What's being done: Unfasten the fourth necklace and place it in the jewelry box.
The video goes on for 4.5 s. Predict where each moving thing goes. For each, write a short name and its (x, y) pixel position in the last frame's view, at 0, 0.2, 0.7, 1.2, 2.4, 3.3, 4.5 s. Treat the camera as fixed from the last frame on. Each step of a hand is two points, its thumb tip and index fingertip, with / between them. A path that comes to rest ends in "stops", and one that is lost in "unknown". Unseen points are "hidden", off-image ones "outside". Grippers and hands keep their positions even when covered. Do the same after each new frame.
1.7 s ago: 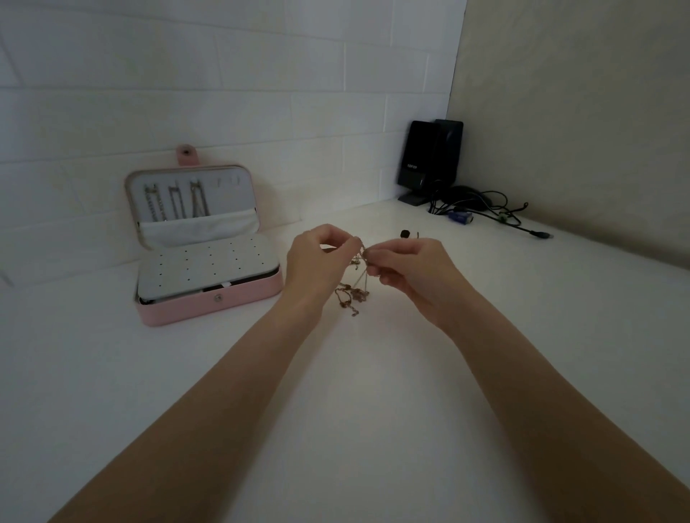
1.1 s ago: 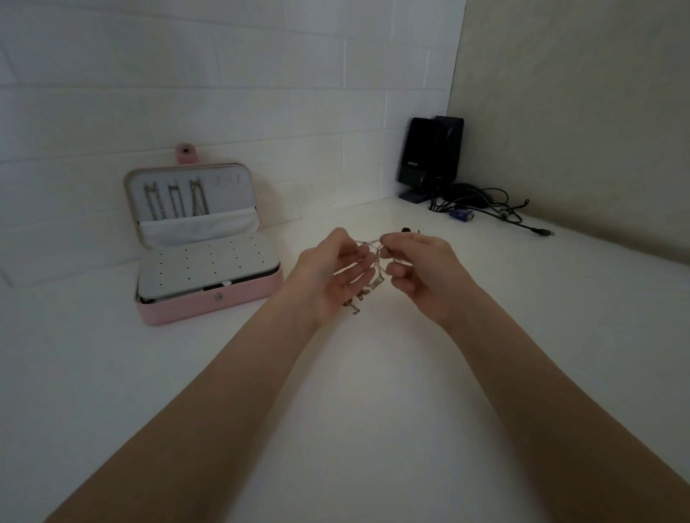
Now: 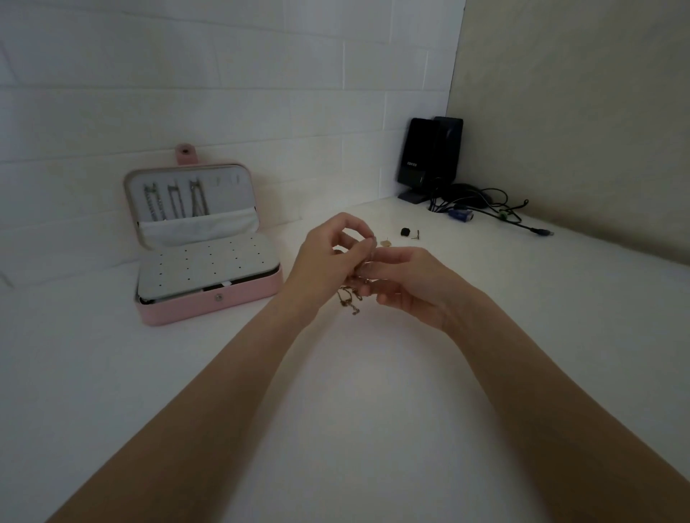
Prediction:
thin silver chain necklace with pendant: (362, 272) (366, 270) (368, 241) (356, 262) (376, 259) (371, 262) (376, 254)
left hand: (374, 241)/(375, 239) (380, 238)/(376, 245) (344, 229)/(353, 239) (347, 227)/(357, 243) (381, 268)/(382, 274) (370, 262)/(371, 265) (364, 257)/(377, 259)
right hand: (355, 273)/(345, 268) (360, 269)/(354, 265) (391, 241)/(387, 231) (370, 243)/(362, 246) (384, 244)/(380, 246) (383, 242)/(378, 244) (386, 233)/(382, 235)

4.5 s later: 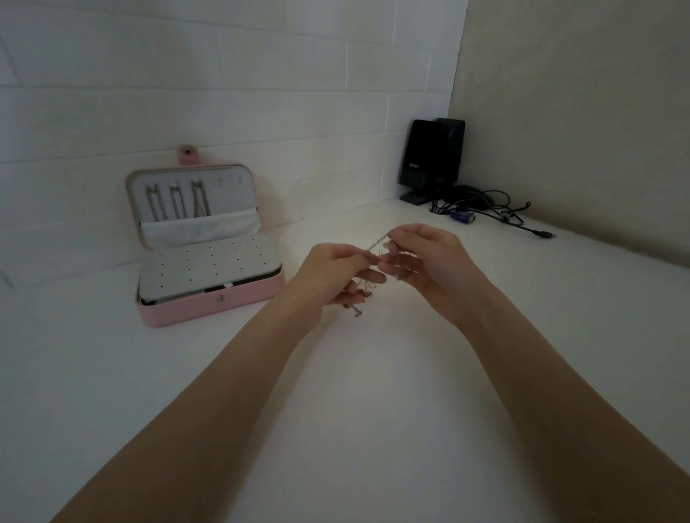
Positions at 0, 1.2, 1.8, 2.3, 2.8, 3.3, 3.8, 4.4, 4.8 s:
thin silver chain necklace with pendant: (378, 256) (379, 267) (383, 280) (376, 285) (368, 259) (366, 243) (367, 250) (358, 245) (360, 255)
left hand: (366, 259)/(380, 261) (367, 255)/(368, 255) (361, 247)/(366, 254) (359, 247)/(366, 260) (357, 252)/(362, 255) (342, 233)/(349, 229) (344, 238)/(350, 243) (334, 225)/(335, 222) (338, 215)/(340, 214)
right hand: (389, 235)/(384, 237) (372, 258)/(370, 258) (371, 267)/(365, 263) (361, 272)/(362, 274) (380, 245)/(383, 249) (389, 234)/(397, 240) (397, 227)/(399, 236) (393, 238)/(405, 241) (391, 273)/(373, 265)

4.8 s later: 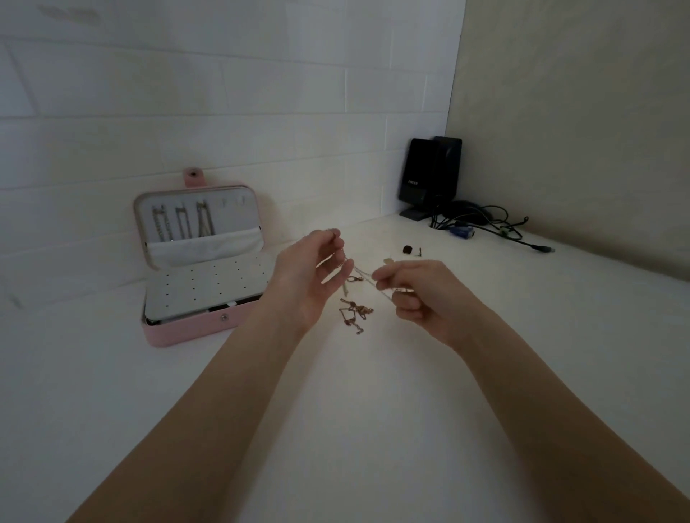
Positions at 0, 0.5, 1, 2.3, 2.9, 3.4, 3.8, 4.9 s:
thin silver chain necklace with pendant: (361, 273) (355, 278) (365, 275) (371, 297) (372, 292) (370, 295) (372, 296) (374, 300)
left hand: (339, 234)/(341, 233) (350, 242)/(357, 242) (357, 259)/(365, 267) (365, 274)/(368, 261) (371, 278)/(366, 260) (367, 273)/(361, 252) (366, 280)/(368, 265) (367, 267)/(364, 259)
right hand: (392, 290)/(373, 282) (362, 273)/(353, 282) (405, 255)/(399, 261) (369, 279)/(368, 282) (367, 272)/(364, 273) (369, 273)/(368, 276) (370, 280)/(370, 284) (374, 266)/(380, 270)

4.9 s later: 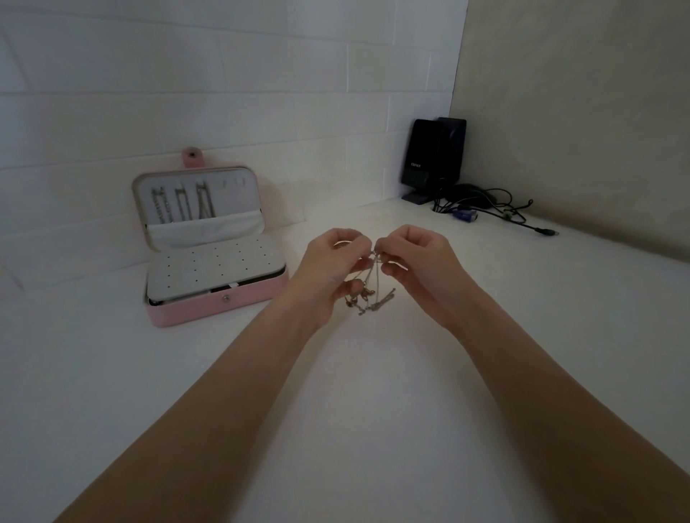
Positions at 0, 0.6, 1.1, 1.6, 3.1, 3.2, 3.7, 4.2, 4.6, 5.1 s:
thin silver chain necklace with pendant: (376, 280) (377, 279) (372, 277) (384, 277) (382, 286) (379, 284) (375, 287) (351, 248) (336, 269) (348, 263)
left hand: (370, 248)/(367, 240) (368, 248)/(366, 237) (369, 264)/(375, 252) (389, 269)/(389, 269) (376, 268)/(376, 272) (373, 258)/(374, 263) (364, 257)/(366, 264) (328, 226)/(322, 229) (333, 216)/(322, 224) (328, 212)/(318, 214)
right hand: (376, 247)/(383, 250) (379, 270)/(378, 267) (382, 239)/(378, 236) (387, 237)/(386, 226) (391, 259)/(391, 264) (394, 256)/(395, 260) (378, 252)/(382, 258) (396, 228)/(403, 235) (358, 243)/(357, 236) (351, 243)/(350, 239)

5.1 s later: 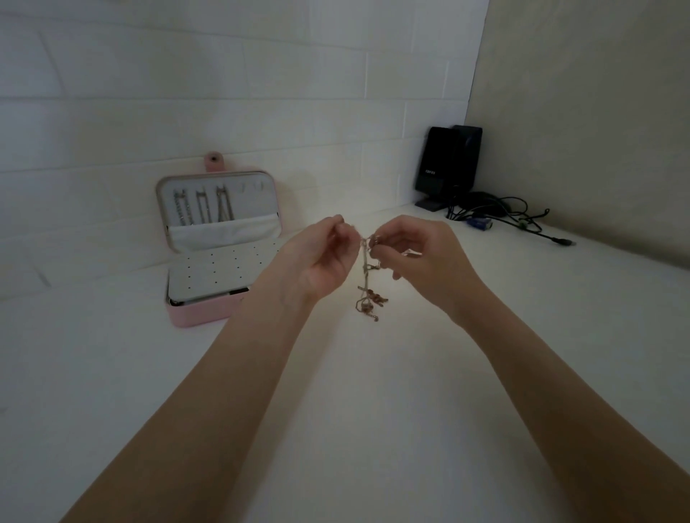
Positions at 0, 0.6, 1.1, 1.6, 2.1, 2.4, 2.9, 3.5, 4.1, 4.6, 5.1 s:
thin silver chain necklace with pendant: (367, 270) (376, 260) (384, 240) (385, 226) (388, 187) (372, 186) (309, 193) (301, 228) (249, 155) (248, 173) (243, 190)
left hand: (347, 218)/(339, 220) (345, 202)/(357, 203) (348, 233)/(356, 233) (392, 203)/(398, 201) (350, 187)/(360, 196) (318, 179)/(334, 207) (234, 212)/(234, 226) (243, 152)/(245, 143) (225, 193)/(227, 198) (239, 205)/(229, 206) (230, 182)/(227, 202)
right hand: (371, 249)/(371, 246) (395, 228)/(391, 229) (403, 207)/(397, 209) (391, 169)/(388, 170) (424, 115)/(430, 117) (444, 92)/(439, 92) (363, 143)/(365, 146) (245, 166)/(248, 170) (245, 142)/(253, 144) (243, 157)/(251, 155) (226, 180)/(229, 178)

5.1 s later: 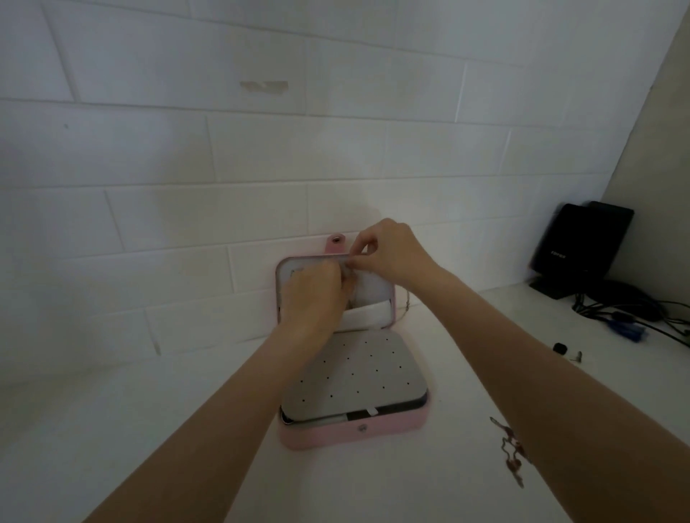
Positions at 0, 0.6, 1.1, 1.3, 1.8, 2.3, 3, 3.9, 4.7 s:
thin silver chain necklace with pendant: (360, 274) (359, 271) (356, 272) (356, 273) (359, 275) (350, 288) (358, 278) (383, 295) (362, 294)
left hand: (348, 265)/(340, 282) (345, 264)/(334, 292) (344, 261)/(337, 288) (344, 260)/(335, 285) (340, 262)/(331, 284) (343, 284)/(338, 293) (345, 262)/(337, 296) (354, 279)/(341, 308) (356, 316)/(349, 309)
right hand: (344, 263)/(349, 261) (352, 243)/(356, 245) (348, 245)/(353, 248) (350, 246)/(357, 248) (371, 263)/(373, 265) (350, 278)/(345, 275) (357, 255)/(363, 256) (401, 307)/(402, 310) (372, 276)/(369, 272)

